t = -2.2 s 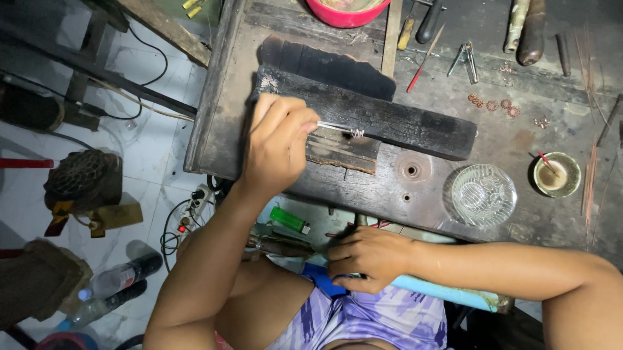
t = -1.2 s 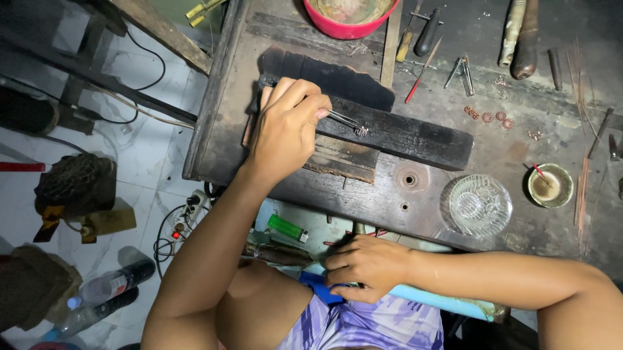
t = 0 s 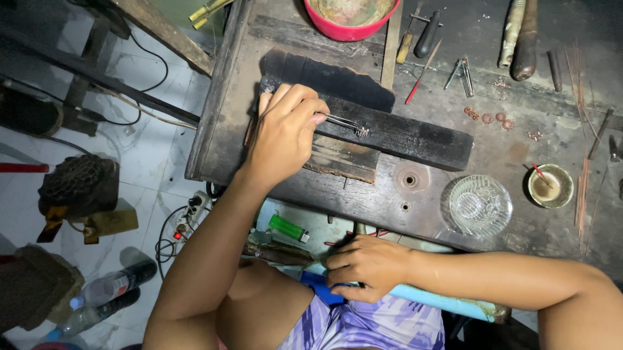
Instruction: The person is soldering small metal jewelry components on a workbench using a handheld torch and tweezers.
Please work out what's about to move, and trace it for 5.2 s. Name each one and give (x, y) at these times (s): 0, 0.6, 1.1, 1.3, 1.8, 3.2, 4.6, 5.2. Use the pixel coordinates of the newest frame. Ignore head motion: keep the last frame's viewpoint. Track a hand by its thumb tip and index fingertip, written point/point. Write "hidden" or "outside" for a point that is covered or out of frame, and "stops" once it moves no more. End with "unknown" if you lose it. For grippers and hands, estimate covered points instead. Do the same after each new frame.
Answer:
metal tweezers: (334, 119) (332, 118) (330, 156) (332, 155) (332, 157) (340, 132) stops
left hand: (316, 114)/(323, 118) (311, 116)/(320, 118) (313, 152)/(319, 156) (315, 152)/(321, 158) (317, 153)/(321, 159) (317, 131)/(329, 135) stops

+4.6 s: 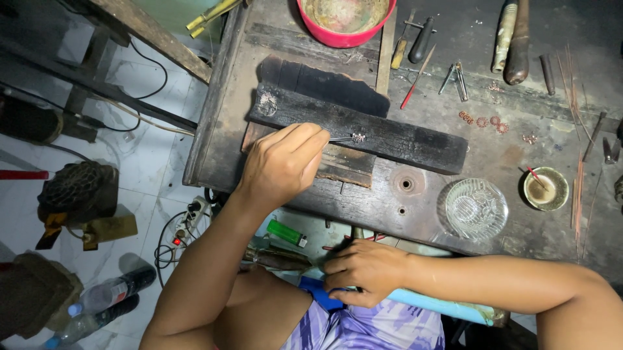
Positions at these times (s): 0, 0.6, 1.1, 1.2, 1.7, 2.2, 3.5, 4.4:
metal tweezers: (336, 139) (336, 138) (336, 138) (336, 138) (334, 137) (334, 135) (327, 165) (325, 130)
small metal jewelry piece: (358, 138) (358, 137) (358, 138) (358, 137) (358, 137) (357, 138) (348, 163) (351, 139)
left hand: (312, 138)/(323, 144) (313, 137)/(321, 145) (313, 136)/(322, 145) (313, 137)/(322, 144) (317, 136)/(323, 139) (315, 134)/(323, 136) (303, 165)/(316, 168) (304, 125)/(311, 133)

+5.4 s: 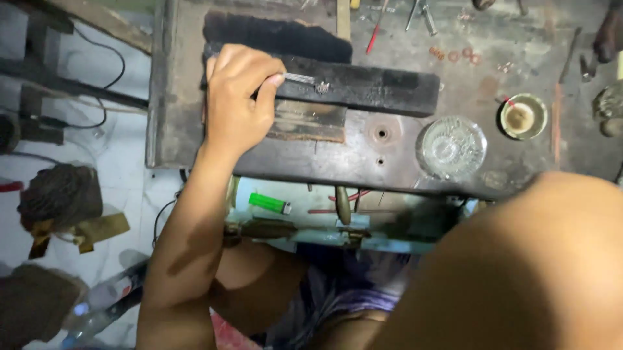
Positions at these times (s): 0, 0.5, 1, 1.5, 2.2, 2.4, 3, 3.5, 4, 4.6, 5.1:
metal tweezers: (295, 78) (294, 78) (297, 81) (294, 81) (294, 77) (295, 75) (301, 127) (324, 159) (324, 160) (320, 157) (293, 87)
left hand: (276, 73)/(283, 80) (273, 74)/(282, 79) (277, 77)/(286, 80) (279, 75)/(286, 77) (275, 74)/(284, 80) (274, 75)/(283, 80) (293, 130)/(294, 127) (311, 163)/(314, 163) (310, 163)/(313, 165) (305, 156)/(308, 162) (267, 79)/(275, 95)

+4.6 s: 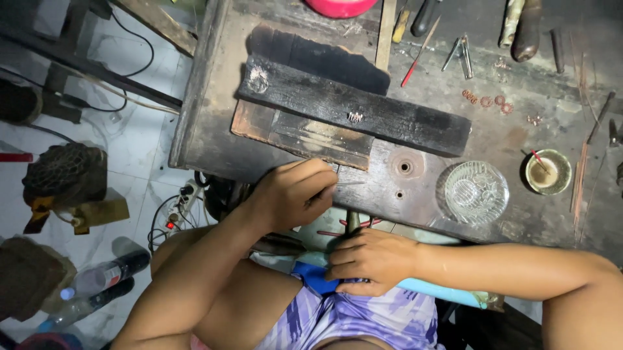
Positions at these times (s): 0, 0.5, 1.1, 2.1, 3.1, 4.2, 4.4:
metal tweezers: (344, 184) (331, 115) (331, 118) (332, 117) (331, 117) (331, 118) (339, 138)
left hand: (329, 181)/(331, 187) (307, 103)/(312, 119) (307, 111)/(314, 123) (311, 110)/(317, 120) (307, 111)/(316, 121) (308, 112)/(315, 121) (319, 135)/(321, 142)

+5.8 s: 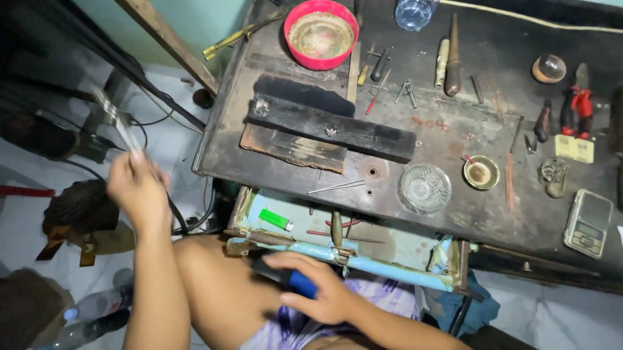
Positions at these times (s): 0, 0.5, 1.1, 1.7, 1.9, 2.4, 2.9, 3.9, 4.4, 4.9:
metal tweezers: (337, 187) (337, 187) (337, 187) (337, 187) (337, 187) (337, 187) (337, 187) (372, 188) (359, 148) (354, 146)
green lighter: (275, 220) (275, 220) (283, 219) (316, 182) (342, 176) (313, 208) (280, 218) stops
handheld soldering torch: (127, 136) (177, 203) (349, 206) (362, 216) (360, 217) (350, 214) (291, 195) (302, 197) (299, 193) (301, 191)
left hand: (141, 154)/(150, 155) (225, 235)/(229, 232) (284, 223)/(288, 212) (318, 162)/(324, 193) (337, 157)/(345, 187) (326, 203)/(318, 217) (285, 226)/(283, 211) (296, 226)/(292, 217) stops
right hand: (281, 296)/(269, 263) (255, 268)/(260, 265) (336, 252)/(328, 231) (349, 274)/(369, 242) (344, 275)/(366, 242) (333, 269)/(357, 232) (302, 248)/(310, 208) (358, 212)/(373, 188) (371, 164)/(371, 153) (368, 160)/(366, 153)

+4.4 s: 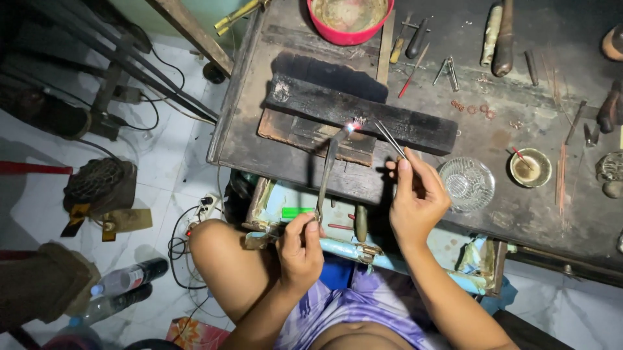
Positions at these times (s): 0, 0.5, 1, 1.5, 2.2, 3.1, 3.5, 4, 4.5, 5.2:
metal tweezers: (392, 142) (384, 139) (381, 137) stops

